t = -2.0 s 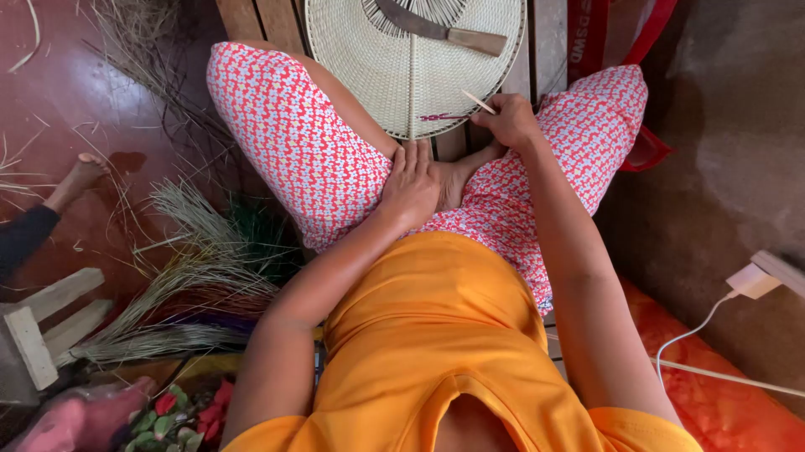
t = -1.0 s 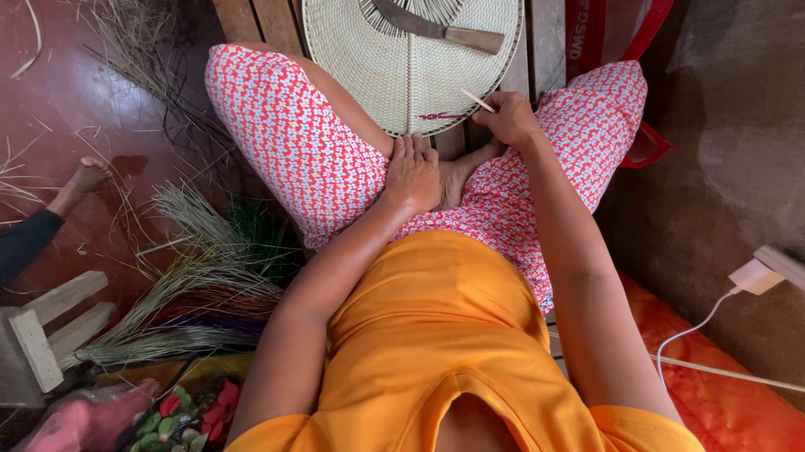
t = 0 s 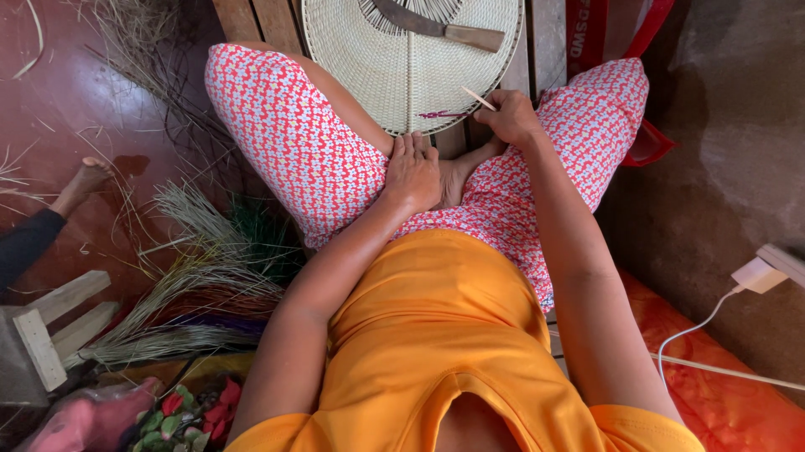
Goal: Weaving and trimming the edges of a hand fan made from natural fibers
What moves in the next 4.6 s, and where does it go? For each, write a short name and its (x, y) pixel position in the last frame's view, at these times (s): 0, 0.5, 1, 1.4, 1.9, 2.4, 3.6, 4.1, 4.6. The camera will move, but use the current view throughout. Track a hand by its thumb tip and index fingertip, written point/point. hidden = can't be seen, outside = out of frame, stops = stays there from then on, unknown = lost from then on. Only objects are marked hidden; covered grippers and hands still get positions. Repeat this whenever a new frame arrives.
round woven hand fan: (413, 53) (413, 53) (424, 32) (455, 3) outside outside outside outside outside
curved knife with wooden handle: (438, 30) (438, 30) (438, 30) (438, 30) (438, 30) outside outside outside outside
small pointed wooden stick: (483, 102) (499, 89) (485, 105) (458, 126) (398, 65) (391, 125) (359, 49) (384, 66) hidden
long pink fiber strand: (458, 114) (385, 58) (385, 58) (385, 58) (385, 58) (385, 58) (385, 58) (358, 35) (356, 42)
left hand: (438, 178)/(427, 155) (439, 169)/(433, 157) (424, 114)/(423, 114) (393, 66)/(391, 68) (419, 72)/(415, 54) (409, 111)/(411, 101) (380, 48)/(374, 40) (404, 60)/(397, 79) (405, 65)/(402, 79)
right hand: (477, 116)/(484, 113) (481, 93)/(492, 95) (505, 96)/(493, 93) (474, 123)/(463, 101) (425, 69)/(428, 79) (445, 10)/outside (549, 22)/(546, 2) (430, 2)/outside (434, 8)/(444, 3)

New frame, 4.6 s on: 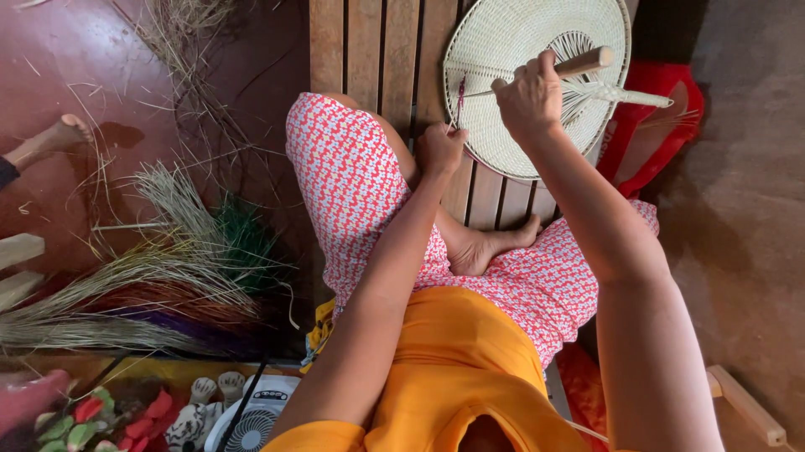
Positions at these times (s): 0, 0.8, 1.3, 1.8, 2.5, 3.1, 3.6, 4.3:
round woven hand fan: (537, 80) (537, 80) (537, 80) (537, 80) (537, 80) (521, 79) (486, 118) (498, 138)
curved knife with wooden handle: (543, 75) (537, 80) (536, 82) (548, 83) (677, 216) (685, 215) (671, 222) (641, 205)
small pointed wooden stick: hidden hidden hidden (395, 106) (131, 67) (434, 165) (382, 131) (228, 30)
long pink fiber strand: (458, 117) (458, 115) (461, 112) (435, 115) (474, 145) (632, 92) (637, 105) (530, 164)
left hand: (464, 132)/(456, 142) (465, 132)/(455, 147) (471, 124)/(457, 141) (406, 64)/(406, 87) (135, 7)/(130, 4) (451, 163)/(464, 141) (479, 210)/(473, 216) outside
right hand: (512, 98)/(521, 97) (509, 107)/(518, 103) (510, 110)/(514, 103) (510, 89)/(506, 86) (631, 198)/(639, 205) (679, 158)/(669, 159) (634, 164)/(626, 166) (591, 171)/(594, 175)

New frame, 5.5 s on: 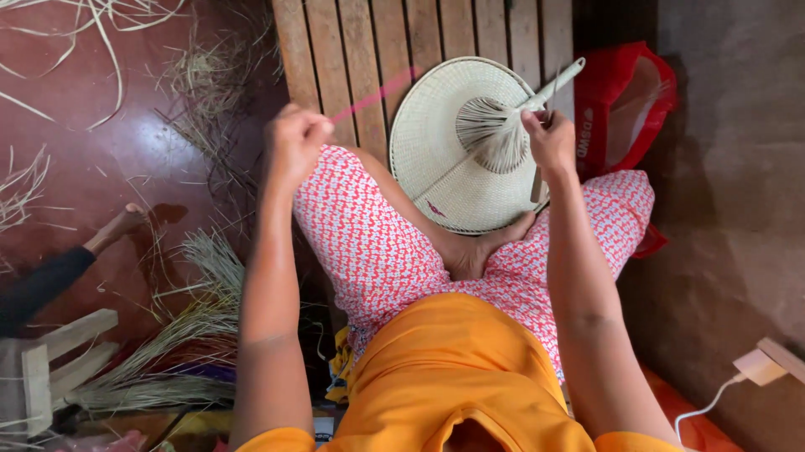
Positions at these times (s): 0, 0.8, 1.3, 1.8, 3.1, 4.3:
round woven hand fan: (475, 146) (475, 146) (482, 150) (450, 134) (457, 150) (457, 150)
curved knife with wooden handle: (541, 157) (371, 68) (369, 89) stops
long pink fiber strand: (371, 97) (318, 91) (319, 91) (326, 91) (444, 126) (383, 171)
left hand: (334, 124)/(331, 125) (302, 131)/(302, 132) (304, 132)/(304, 134) (307, 134)/(309, 136) (409, 145)/(404, 156) (470, 180)/(463, 191)
right hand: (524, 111)/(531, 116) (388, 76)/(400, 59) (567, 167)/(567, 158) (532, 103)/(521, 88) (620, 128)/(610, 130) (480, 148)/(481, 157)

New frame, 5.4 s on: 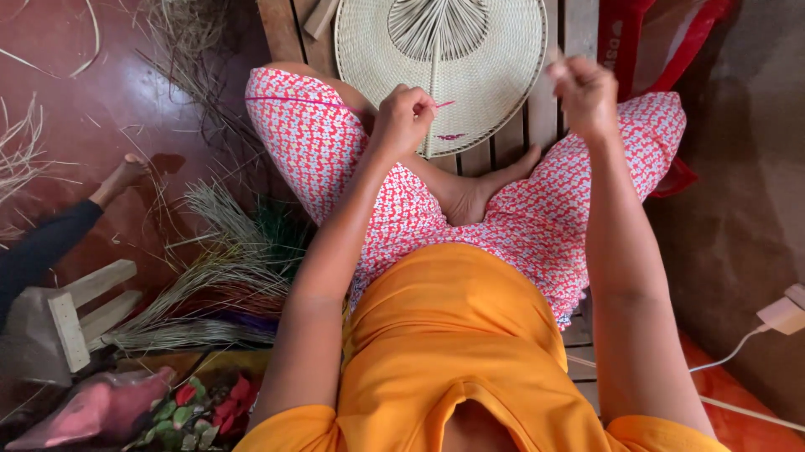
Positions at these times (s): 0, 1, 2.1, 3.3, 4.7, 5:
small pointed wooden stick: (558, 68) (477, 118) (466, 129) stops
left hand: (428, 106)/(430, 109) (428, 105)/(426, 112) (427, 122)/(428, 121) stops
right hand: (554, 65)/(547, 73) (488, 119)/(488, 118) (467, 124)/(484, 123) (472, 132)/(478, 128) stops

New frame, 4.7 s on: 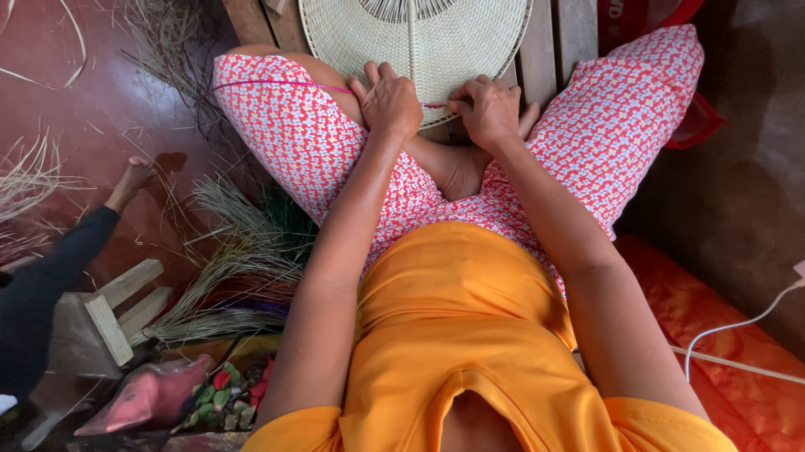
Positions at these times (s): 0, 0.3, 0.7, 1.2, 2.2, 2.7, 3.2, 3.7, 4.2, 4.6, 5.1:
small pointed wooden stick: (444, 104) (445, 104) (445, 104) (461, 90) (469, 80) (447, 82) (430, 91) (426, 88) (475, 82) (484, 71) (506, 55)
long pink fiber strand: (314, 85) (315, 85) (317, 85) (317, 86) (321, 84) (320, 83) (321, 85) (323, 85) (327, 87) (340, 89) (336, 86)
left hand: (405, 100)/(408, 99) (405, 98)/(408, 99) (406, 99)/(411, 100) (411, 94)/(412, 97) (410, 94)/(414, 95) (408, 91)/(411, 96) (407, 91)/(412, 95) (406, 90)/(410, 96) (407, 95)/(409, 94) (451, 96)/(446, 105) (443, 96)/(440, 96)
right hand: (451, 102)/(456, 101) (451, 103)/(457, 100) (451, 103)/(457, 100) (467, 86)/(475, 84) (458, 91)/(466, 103) (441, 100)/(443, 105) (435, 107)/(442, 106) (435, 98)/(446, 101) (491, 83)/(503, 84) (465, 77)/(469, 85) (479, 53)/(482, 55)

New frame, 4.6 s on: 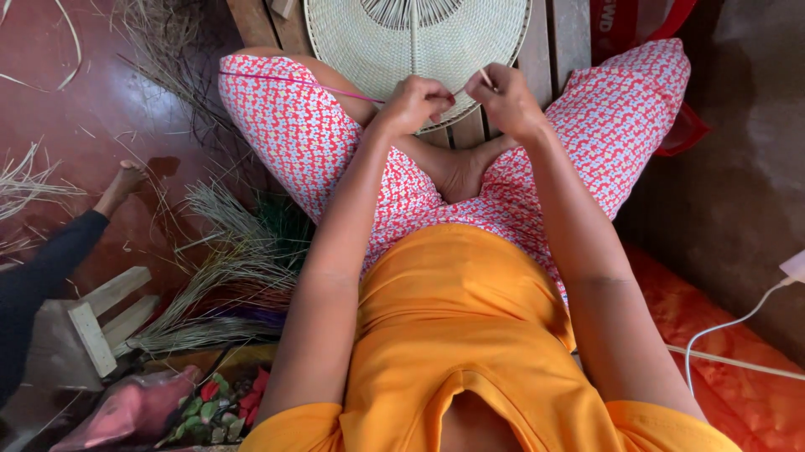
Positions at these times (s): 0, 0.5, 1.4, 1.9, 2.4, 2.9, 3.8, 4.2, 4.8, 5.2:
small pointed wooden stick: (487, 79) (506, 65) (463, 95) (461, 98) (455, 102) (453, 102) (463, 94) (484, 67) (492, 66) (525, 43)
long pink fiber strand: (346, 94) (342, 91) (332, 87) (330, 86) (327, 85) stops
left hand: (453, 103)/(448, 111) (445, 103)/(442, 103) (415, 97)/(423, 105) (422, 96)/(422, 100) (415, 96)/(410, 95) (410, 97)/(407, 94) (410, 99)/(408, 96) (412, 98)/(411, 95) (422, 100)/(410, 95) (416, 97)/(414, 95)
right hand: (468, 84)/(472, 92) (481, 63)/(484, 64) (463, 91)/(474, 85) (463, 94)/(479, 89) (464, 98)/(476, 91) (463, 96)/(471, 94) (469, 90)/(478, 91) (494, 68)/(501, 76) (498, 66)/(505, 76) (511, 49)/(516, 67)

